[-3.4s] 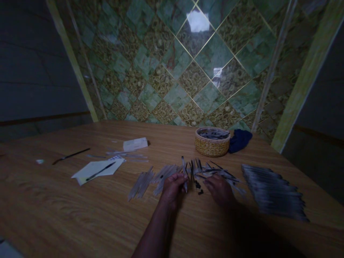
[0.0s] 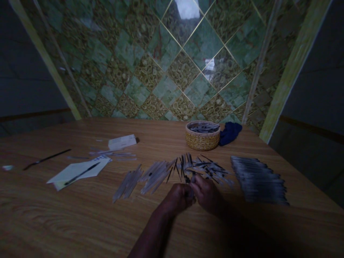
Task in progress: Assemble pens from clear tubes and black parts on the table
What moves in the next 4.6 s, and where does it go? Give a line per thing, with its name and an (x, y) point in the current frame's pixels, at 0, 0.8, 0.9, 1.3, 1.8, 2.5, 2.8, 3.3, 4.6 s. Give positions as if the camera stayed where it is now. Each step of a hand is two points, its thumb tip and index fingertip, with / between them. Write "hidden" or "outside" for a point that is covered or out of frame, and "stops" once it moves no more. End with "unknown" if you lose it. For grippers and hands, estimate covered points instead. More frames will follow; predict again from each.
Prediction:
clear pen tube: (192, 185) (190, 188) (187, 184) (190, 181) (191, 184) (195, 191) (201, 188) (203, 179) (178, 176)
right hand: (193, 183)/(192, 188) (191, 185)/(191, 189) (189, 187)/(190, 188) (191, 182)/(191, 182) (194, 174)/(187, 176) (198, 175)/(195, 183) (209, 164)/(204, 169) (215, 160)/(210, 165) (192, 184)/(189, 192)

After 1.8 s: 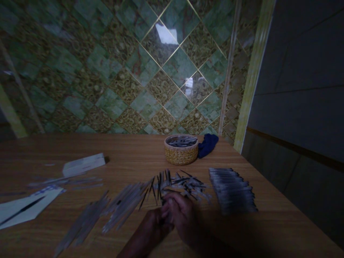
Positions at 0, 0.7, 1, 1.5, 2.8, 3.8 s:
clear pen tube: (167, 211) (172, 220) (177, 214) (180, 203) (153, 204) (156, 205)
left hand: (173, 229)/(173, 227) (177, 236)/(169, 235) (176, 235)/(172, 237) (171, 222)/(171, 223) (152, 204)/(152, 199) (159, 202)/(155, 206)
right hand: (170, 200)/(162, 202) (173, 200)/(171, 209) (185, 185)/(181, 191) (192, 180)/(187, 185) (168, 211)/(165, 221) (162, 215)/(160, 224)

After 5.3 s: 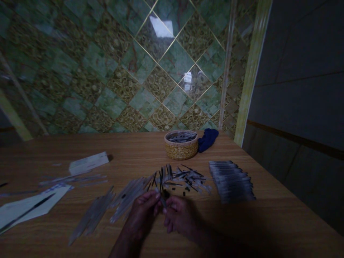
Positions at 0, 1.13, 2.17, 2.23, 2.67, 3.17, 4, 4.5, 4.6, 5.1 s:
clear pen tube: (162, 200) hidden hidden hidden hidden hidden hidden (156, 205) (156, 205) (148, 202)
left hand: (162, 194)/(160, 199) (153, 193)/(153, 195) unknown
right hand: (161, 207)/(163, 210) (212, 186)/(209, 190) (187, 218)/(183, 225) (188, 218)/(183, 225) (187, 217)/(184, 225) (184, 218)/(184, 223) stops

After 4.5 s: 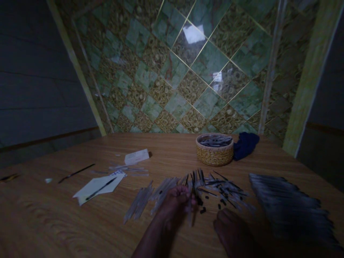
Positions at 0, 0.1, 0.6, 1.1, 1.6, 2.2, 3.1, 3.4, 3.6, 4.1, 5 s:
clear pen tube: (192, 206) (192, 206) (184, 201) (194, 204) (190, 201) (185, 211) (183, 212) (182, 212) (184, 213) (187, 213) (194, 219)
thin black ink refill: hidden hidden hidden hidden hidden hidden (210, 193) (207, 196) (207, 202) (207, 199) (212, 193)
left hand: (192, 193)/(188, 194) (194, 193)/(190, 193) (192, 192)/(189, 195) (197, 213)/(199, 215) (199, 199)/(196, 205) (192, 192)/(195, 196) (192, 193)/(192, 197) (195, 195)/(193, 200) (195, 195)/(192, 201) (199, 203)/(197, 199) (205, 204)/(211, 215)
right hand: (219, 228)/(218, 233) (219, 229)/(218, 233) (221, 229)/(217, 235) (220, 230)/(218, 234) (219, 227)/(219, 233) (219, 220)/(218, 226) (221, 194)/(219, 197) (219, 200)/(219, 206) (217, 206)/(217, 213) (216, 193)/(218, 195) (223, 178)/(225, 184)

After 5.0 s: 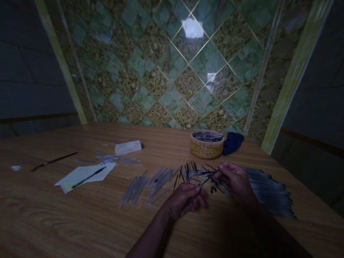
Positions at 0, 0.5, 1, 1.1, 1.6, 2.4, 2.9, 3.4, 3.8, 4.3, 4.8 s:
clear pen tube: (191, 200) (190, 191) (181, 187) (181, 186) (181, 186) (191, 191) (192, 191) (193, 193) (193, 192) (195, 194) (198, 192)
thin black ink refill: (209, 178) (198, 180) hidden hidden hidden hidden hidden hidden hidden hidden hidden
small black pen tip: hidden hidden hidden hidden (194, 188) (202, 180) (201, 182) (200, 183) (200, 185) (200, 189) (202, 188)
left hand: (202, 187)/(206, 197) (196, 181)/(201, 190) (182, 167)/(188, 185) (182, 168)/(187, 185) (185, 171)/(189, 189) (196, 180)/(201, 196) (199, 183)/(202, 197) (198, 183)/(202, 198) (198, 184)/(200, 198) (201, 192)/(198, 203) (202, 191)/(197, 202)
right hand: (219, 165)/(220, 170) (201, 175)/(201, 175) (201, 193)/(198, 196) (201, 193)/(198, 196) (196, 194)/(195, 194) (204, 182)/(200, 180) (202, 183)/(200, 183) (201, 185)/(200, 185) (199, 186)/(198, 187) (201, 189)/(205, 198) (201, 187)/(204, 190)

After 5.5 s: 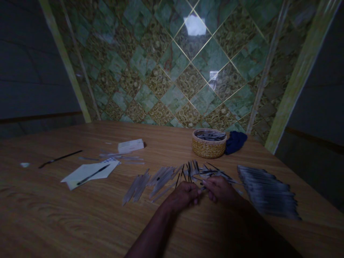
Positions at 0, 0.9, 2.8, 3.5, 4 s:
clear pen tube: (201, 191) (201, 191) (180, 177) (178, 173) (180, 175)
left hand: (204, 190)/(198, 202) (204, 190)/(198, 203) (185, 173)/(183, 176) (182, 170)/(180, 174) (184, 172)/(183, 175)
right hand: (202, 182)/(208, 192) (202, 185)/(206, 191) (208, 186)/(208, 189) (221, 179)/(218, 179) (221, 185)/(219, 188)

